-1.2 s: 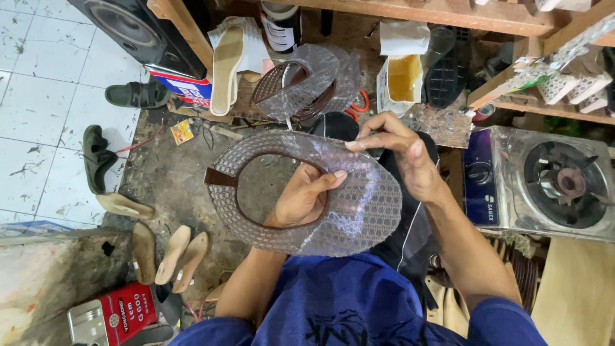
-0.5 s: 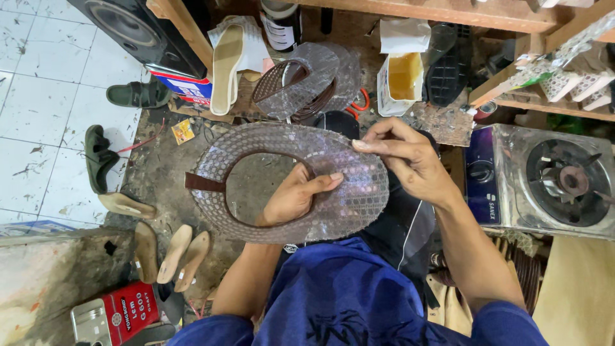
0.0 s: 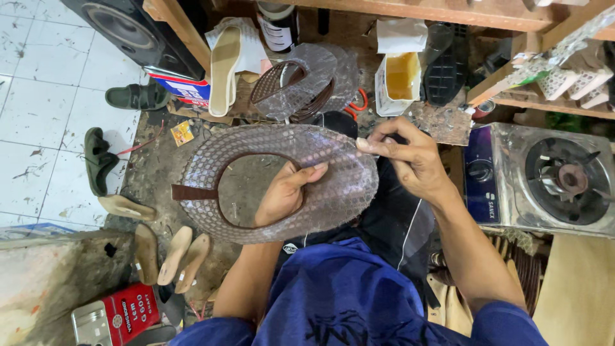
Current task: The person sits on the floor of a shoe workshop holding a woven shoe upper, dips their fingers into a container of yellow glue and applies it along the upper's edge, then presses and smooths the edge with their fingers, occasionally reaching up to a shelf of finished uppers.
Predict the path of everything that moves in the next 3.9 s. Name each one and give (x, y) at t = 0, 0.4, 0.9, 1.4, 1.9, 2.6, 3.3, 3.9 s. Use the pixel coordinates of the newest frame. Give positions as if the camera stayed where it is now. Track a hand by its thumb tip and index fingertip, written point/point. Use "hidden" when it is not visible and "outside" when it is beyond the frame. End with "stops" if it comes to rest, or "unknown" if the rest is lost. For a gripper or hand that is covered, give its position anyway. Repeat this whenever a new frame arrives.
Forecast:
brown woven shoe upper: (279, 183) (282, 183) (272, 188) (269, 185) (273, 192) (276, 192) (269, 186) (265, 182)
left hand: (319, 167)/(329, 154) (321, 170)/(331, 158) (306, 158)/(316, 145) (299, 152)/(309, 139) (312, 177)/(319, 163) (320, 172)/(326, 142) (304, 156)/(307, 142) (304, 175)/(313, 181)
right hand: (390, 149)/(364, 144) (390, 148)/(362, 144) (388, 148)/(363, 139) (389, 148)/(360, 145) (415, 99)/(405, 89) (380, 144)/(354, 141) (382, 153)/(355, 154) (415, 99)/(404, 91)

